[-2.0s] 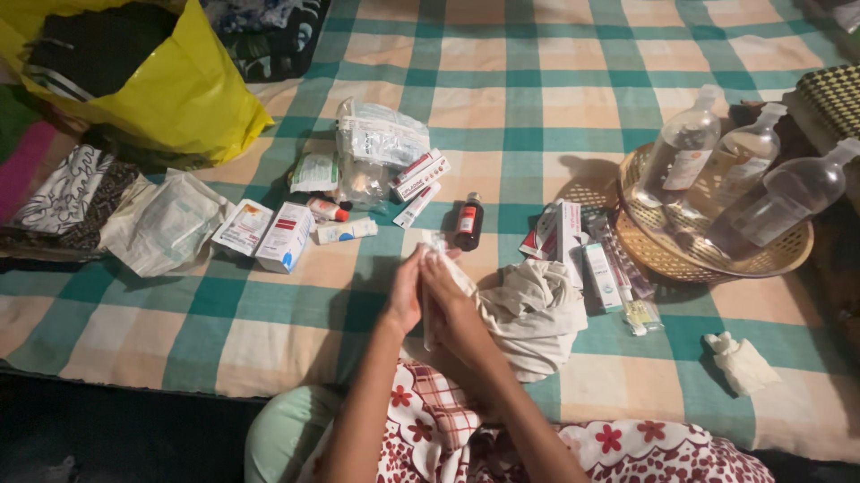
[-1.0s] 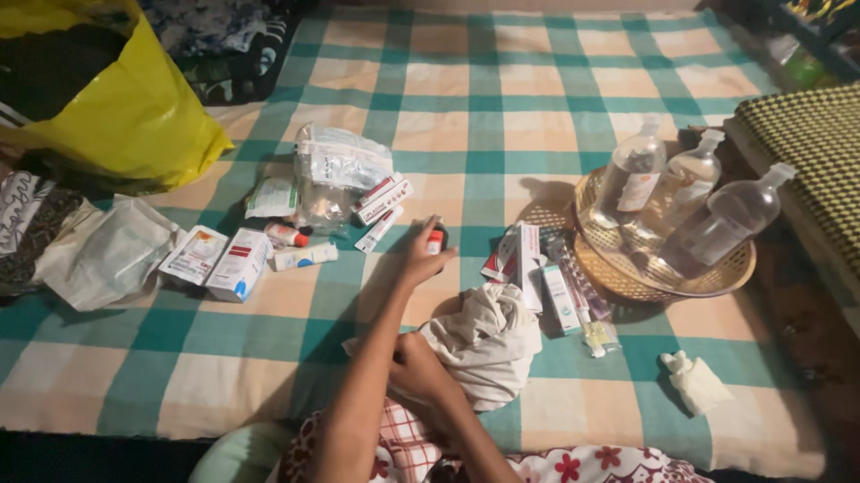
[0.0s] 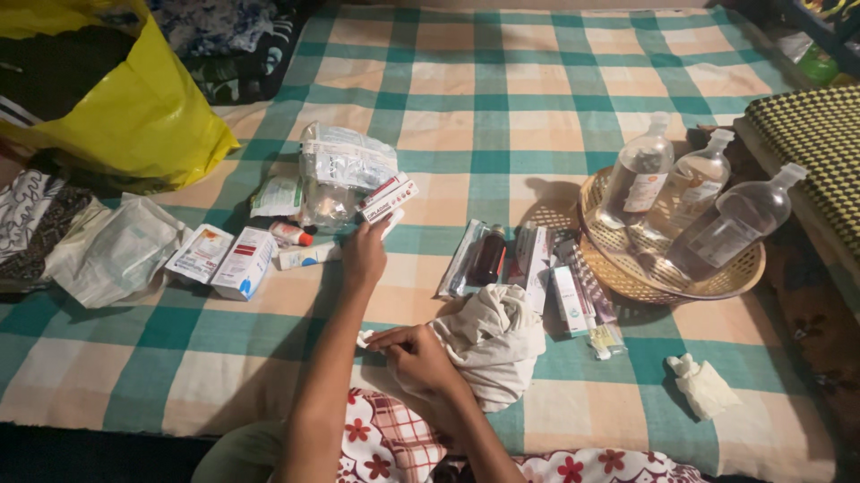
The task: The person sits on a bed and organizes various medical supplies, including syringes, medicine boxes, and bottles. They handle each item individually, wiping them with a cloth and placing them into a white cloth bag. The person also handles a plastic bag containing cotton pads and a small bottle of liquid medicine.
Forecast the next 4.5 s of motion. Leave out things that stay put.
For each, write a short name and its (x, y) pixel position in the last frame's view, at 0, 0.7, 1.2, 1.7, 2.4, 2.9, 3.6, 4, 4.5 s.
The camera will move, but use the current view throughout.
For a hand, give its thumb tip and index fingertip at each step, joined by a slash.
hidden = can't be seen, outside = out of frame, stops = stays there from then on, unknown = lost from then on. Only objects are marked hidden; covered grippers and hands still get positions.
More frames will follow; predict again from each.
red and white ointment tube: (388, 223) (415, 278) (390, 278) (373, 268) (389, 268) (387, 275) (431, 293) (409, 271) (444, 257)
left hand: (379, 242)/(386, 222) (407, 279)/(432, 285) (382, 270)/(393, 265) (360, 259)/(365, 248) (380, 265)/(386, 252) (371, 265)/(380, 252) (426, 294)/(445, 287) (393, 255)/(398, 245) (318, 274)/(306, 254)
right hand: (392, 348)/(371, 348) (429, 319)/(412, 273) (397, 339)/(376, 319) (431, 300)/(426, 271) (423, 304)/(439, 277) (442, 298)/(429, 297) (439, 290)/(439, 283) (421, 326)/(423, 317) (418, 323)/(425, 314)

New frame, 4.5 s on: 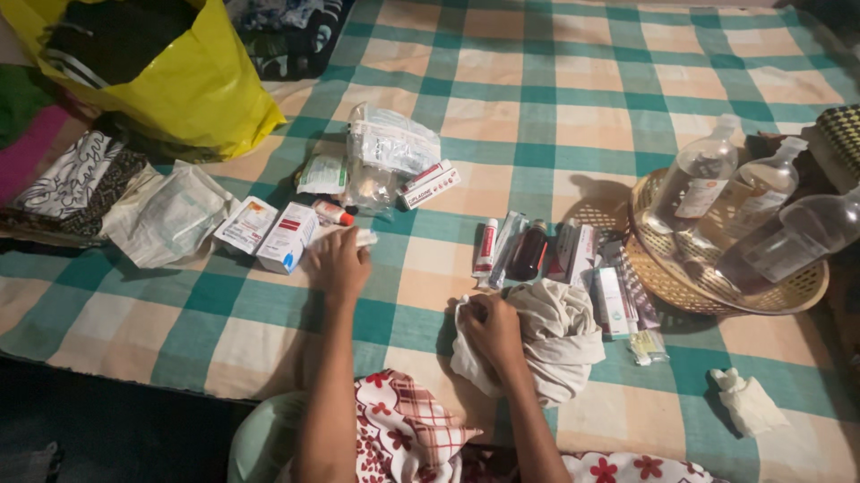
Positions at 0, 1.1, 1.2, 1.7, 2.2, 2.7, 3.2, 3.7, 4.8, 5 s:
white tube with blue mark: (352, 239) (453, 266) (445, 269) (454, 272) (469, 296) (435, 261) (471, 261) stops
red and white ointment tube: (425, 176) (425, 176) (425, 176) (425, 176) (425, 176) (425, 176) (425, 176) (446, 177) (446, 291) (438, 289)
long white Cipladine box: (430, 188) (430, 188) (430, 188) (430, 188) (430, 188) (430, 188) (430, 188) (456, 185) (455, 251) (455, 251)
left hand: (364, 253)/(354, 232) (446, 262)/(460, 250) (437, 259)/(450, 247) (441, 248)/(470, 238) (471, 269)/(492, 271) (420, 243)/(432, 229) (435, 219)/(430, 198) (441, 207)/(431, 181) (448, 303)/(457, 275) (426, 271)/(448, 266)
right hand: (464, 309)/(471, 300) (444, 318)/(435, 296) (443, 328)/(435, 320) (458, 324)/(448, 284) (477, 296)/(477, 274) (448, 334)/(443, 328) (458, 324)/(447, 319) (463, 323)/(452, 319) (472, 303)/(471, 261) (436, 307)/(437, 271)

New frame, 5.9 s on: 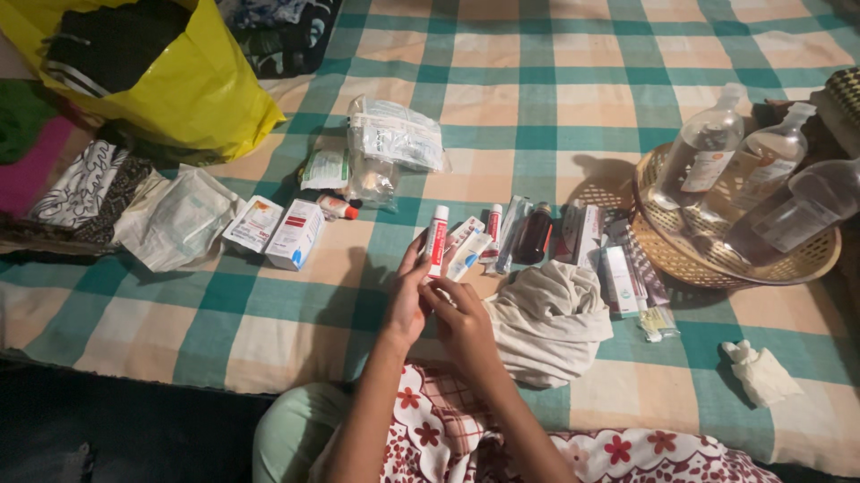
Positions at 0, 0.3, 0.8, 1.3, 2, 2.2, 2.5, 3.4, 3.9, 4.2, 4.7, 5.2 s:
red and white ointment tube: (437, 243) (420, 241) (436, 252) (441, 254) (474, 269) (443, 259) (473, 268) (477, 273) (477, 273) (485, 275) (491, 289) (470, 299)
left hand: (427, 257)/(433, 231) (420, 255)/(412, 224) (441, 266)/(426, 234) (446, 244)/(458, 236) (468, 269)/(491, 262) (433, 253)/(453, 240) (459, 259)/(490, 258) (483, 286)/(490, 257) (474, 274)/(487, 259) (482, 291)/(490, 258) (493, 292)/(507, 281) (469, 281)/(479, 289)
right hand: (441, 315)/(422, 286) (463, 298)/(449, 278) (476, 287)/(472, 271) (450, 299)/(448, 285) (492, 297)/(480, 267) (451, 315)/(437, 297) (476, 288)/(474, 272) (503, 275)/(508, 264) (504, 269)/(499, 253) (502, 271)/(497, 251) (510, 272)/(509, 260) (505, 276)/(507, 265)

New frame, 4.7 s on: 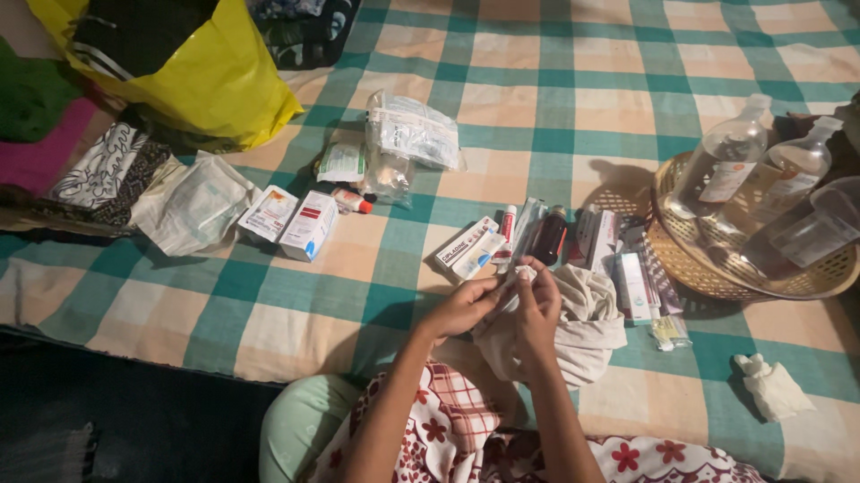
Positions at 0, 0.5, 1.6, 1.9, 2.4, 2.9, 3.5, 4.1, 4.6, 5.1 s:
red and white ointment tube: (500, 290) (480, 298) (504, 237) stops
white and blue medicine carton: (308, 225) (308, 225) (312, 225) (318, 228) (468, 246) (483, 276) (474, 273) (484, 273) stops
left hand: (502, 293)/(516, 283) (478, 280)/(487, 290) (318, 256)/(296, 225) (318, 250)/(301, 232) (438, 270)/(437, 249) (493, 319)/(459, 238) (476, 307)/(461, 239) (476, 322)/(462, 238) stops
right hand: (520, 274)/(520, 261) (514, 278)/(517, 266) (527, 279)/(533, 263) (509, 286)/(516, 272) (526, 279)/(528, 268) (510, 280)/(509, 268) (487, 291)/(474, 256) (488, 294)/(480, 276) (483, 308)/(472, 297) (503, 278)/(501, 267)

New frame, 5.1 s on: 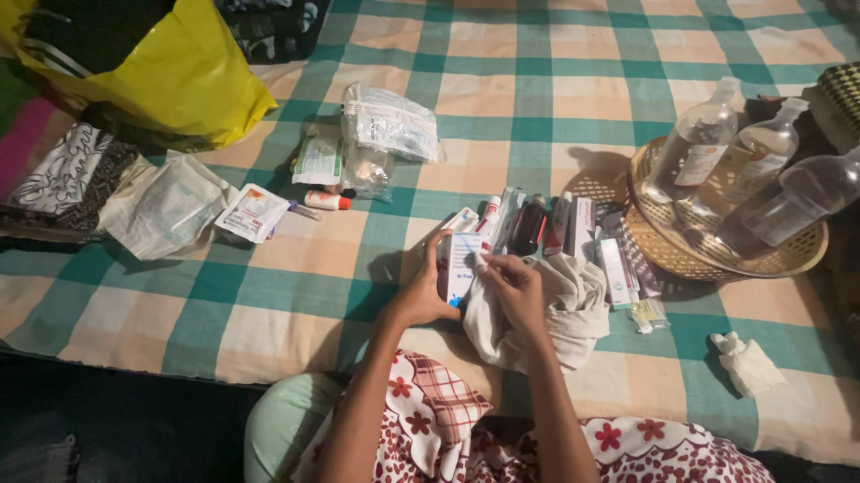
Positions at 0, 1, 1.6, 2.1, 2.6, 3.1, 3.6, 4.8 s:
white and blue medicine carton: (462, 270) (447, 284) (411, 254) (432, 270) (435, 272) (412, 261) (436, 279) (466, 269)
left hand: (462, 313)/(447, 227) (438, 245)/(457, 240) (396, 230)/(419, 232) (412, 234)/(438, 223) (410, 238)/(443, 234) (385, 228)/(434, 224) (427, 243)/(460, 246) (484, 284)/(478, 235)
right hand: (485, 270)/(483, 259) (473, 274)/(467, 252) (440, 311)/(423, 305) (447, 294)/(438, 271) (441, 298)/(425, 271) (451, 293)/(443, 281) (468, 273)/(465, 263) (491, 274)/(488, 251)

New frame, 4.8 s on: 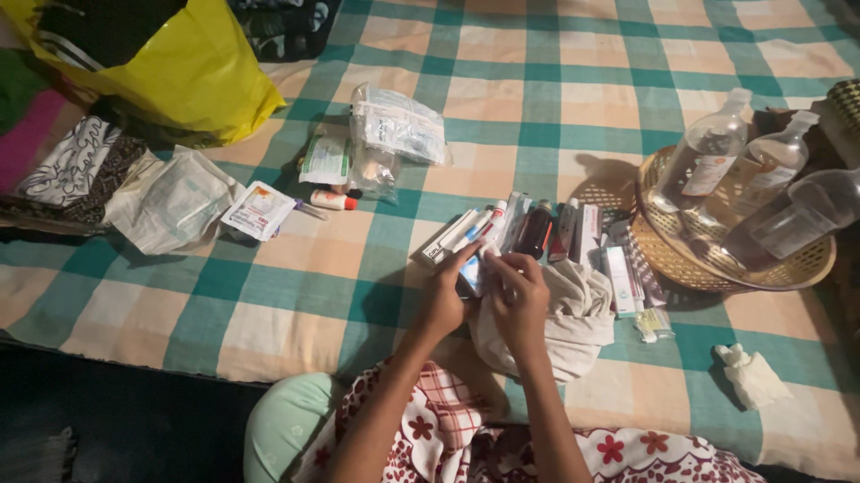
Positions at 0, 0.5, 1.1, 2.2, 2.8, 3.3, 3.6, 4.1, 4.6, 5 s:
white and blue medicine carton: (473, 272) (462, 266) (445, 250) (467, 235) stops
white and orange ORS sachet: (258, 211) (258, 211) (258, 211) (351, 253) (472, 280) (462, 263) (451, 263) (441, 280) (457, 274) (464, 284)
left hand: (486, 288)/(480, 239) (476, 279)/(457, 243) (464, 284)/(438, 230) (330, 236)/(316, 211) (459, 253)/(475, 256) (439, 244)/(463, 243) (424, 238)/(451, 234) (436, 244)/(443, 241) (441, 242)/(473, 250) (464, 257)/(486, 259)
right hand: (493, 278)/(490, 255) (470, 296)/(455, 281) (473, 288)/(477, 256) (488, 278)/(488, 263) (497, 272)/(500, 256) (449, 307)/(436, 283) (450, 311)/(440, 301) (454, 293)/(455, 276) (479, 286)/(477, 263) (481, 286)/(479, 261)

